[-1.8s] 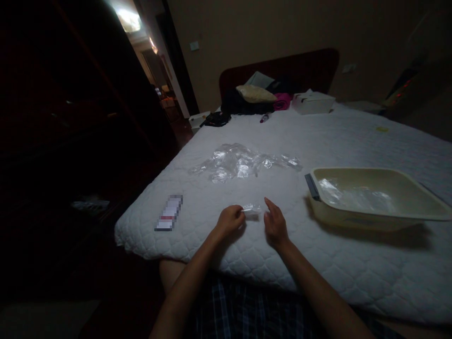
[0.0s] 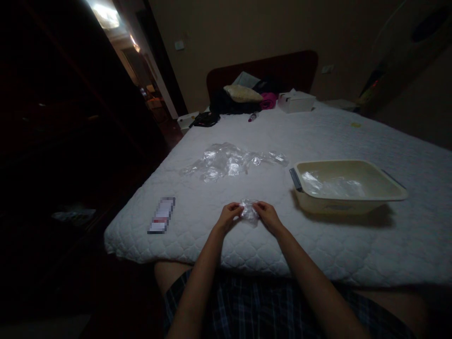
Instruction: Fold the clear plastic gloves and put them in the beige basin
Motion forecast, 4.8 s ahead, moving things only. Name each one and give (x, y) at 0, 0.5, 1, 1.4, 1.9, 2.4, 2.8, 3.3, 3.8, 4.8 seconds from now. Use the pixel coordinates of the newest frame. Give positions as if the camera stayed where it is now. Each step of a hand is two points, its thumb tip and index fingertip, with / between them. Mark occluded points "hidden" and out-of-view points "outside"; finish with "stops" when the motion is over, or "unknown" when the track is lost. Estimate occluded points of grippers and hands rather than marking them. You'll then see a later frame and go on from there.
clear plastic glove: (249, 213) (249, 213) (276, 185) (354, 172) (344, 185) (341, 186) (340, 186) (332, 187) (332, 191) (347, 188)
left hand: (243, 208)/(243, 207) (242, 206)/(242, 207) (233, 201)/(238, 204) (238, 205)/(241, 207) stops
right hand: (254, 205)/(251, 208) (252, 208)/(251, 207) (279, 184)/(279, 185) (350, 170)/(351, 171) (350, 185)/(349, 179) (355, 184)/(352, 183) (350, 190)/(347, 188) (349, 197)/(336, 189) (348, 198)/(335, 192) (247, 199)/(246, 190)

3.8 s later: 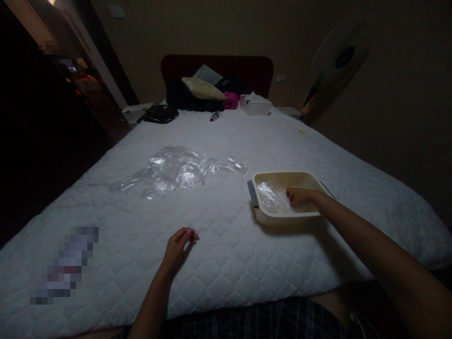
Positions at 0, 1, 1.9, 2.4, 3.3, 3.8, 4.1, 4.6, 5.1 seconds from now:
clear plastic glove: (284, 200) (295, 199) stops
clear plastic glove: hidden hidden (185, 185) (183, 200) (207, 224) (218, 219) (207, 232) (205, 233) (195, 227)
left hand: (192, 231)/(195, 234) (190, 229)/(194, 233) (186, 195)/(190, 188) (184, 205)/(185, 196) (191, 216)/(197, 218) (189, 217)/(195, 218) (189, 220)/(203, 217) (196, 220)/(199, 214) (182, 218)/(184, 211)
right hand: (296, 205)/(286, 199) (201, 218)/(201, 206) (203, 215)/(204, 206) (205, 214)/(206, 203) (213, 219)/(213, 218) (228, 215)/(226, 214) (213, 227)/(215, 224) (223, 218)/(219, 214) (227, 214)/(223, 209)

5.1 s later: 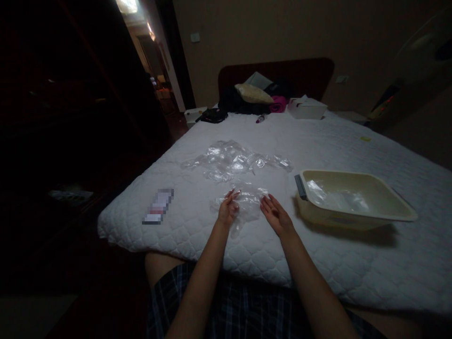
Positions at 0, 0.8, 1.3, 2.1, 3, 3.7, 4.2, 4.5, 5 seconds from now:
clear plastic glove: (242, 205) (264, 222) (254, 230) (249, 233) (244, 226) (244, 226) (246, 225) (248, 225) (247, 219)
left hand: (233, 195)/(234, 191) (233, 193)/(246, 200) (235, 194)/(248, 202) (236, 203)/(240, 205) (232, 195)/(233, 200) stops
right hand: (273, 201)/(269, 196) (278, 210)/(273, 197) (261, 206)/(259, 200) (264, 203)/(261, 200) (260, 199)/(260, 202) (261, 200)/(262, 201) (264, 200)/(265, 201) (267, 199)/(267, 200) (265, 199)/(267, 196)

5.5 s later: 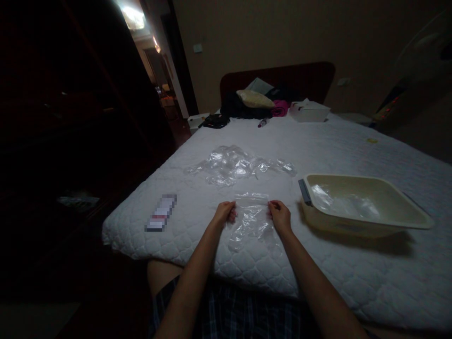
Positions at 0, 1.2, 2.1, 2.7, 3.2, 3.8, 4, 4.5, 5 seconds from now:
right hand: (269, 203)/(269, 203) (262, 228)/(256, 228) (263, 230)/(267, 228) (265, 229)/(266, 229) (265, 237)/(266, 241) (276, 212)/(274, 211) (272, 211)/(270, 212) (276, 212)/(277, 217) (275, 212)/(274, 216)

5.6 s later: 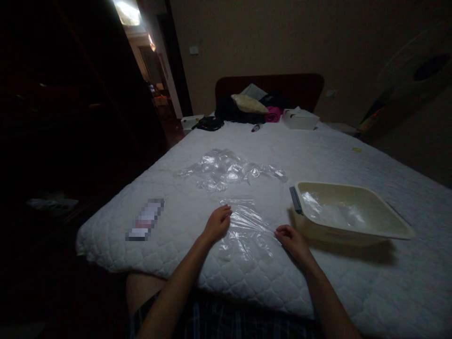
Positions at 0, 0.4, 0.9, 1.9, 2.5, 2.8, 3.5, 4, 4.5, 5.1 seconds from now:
left hand: (229, 218)/(234, 213) (213, 203)/(216, 201) (199, 209)/(202, 210) (203, 222)/(208, 214) (214, 224)/(216, 221) (213, 219)/(215, 220) (216, 223)/(216, 223) (216, 225)/(218, 224) (237, 225)/(240, 224) (279, 241)/(277, 239)
right hand: (275, 232)/(278, 233) (274, 234)/(276, 235) (279, 228)/(284, 227) (211, 232)/(209, 234) (221, 218)/(221, 218) (226, 216)/(225, 216) (229, 220)/(227, 222) (254, 212)/(252, 208) (277, 215)/(276, 213) (284, 212)/(278, 213)

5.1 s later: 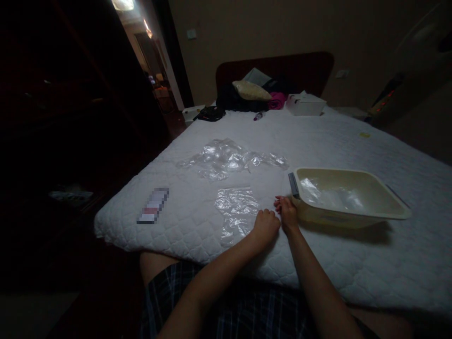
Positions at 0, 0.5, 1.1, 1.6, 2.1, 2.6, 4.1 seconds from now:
left hand: (277, 224)/(276, 223) (262, 208)/(263, 211) (255, 204)/(256, 208) (255, 205)/(257, 210) (249, 205)/(251, 209) (250, 208)/(251, 209) (225, 195)/(224, 193)
right hand: (282, 198)/(277, 198) (272, 203)/(271, 200) (266, 211)/(261, 202) (264, 210)/(261, 207) (262, 211)/(262, 210) (262, 212)/(259, 211) (255, 195)/(256, 193)

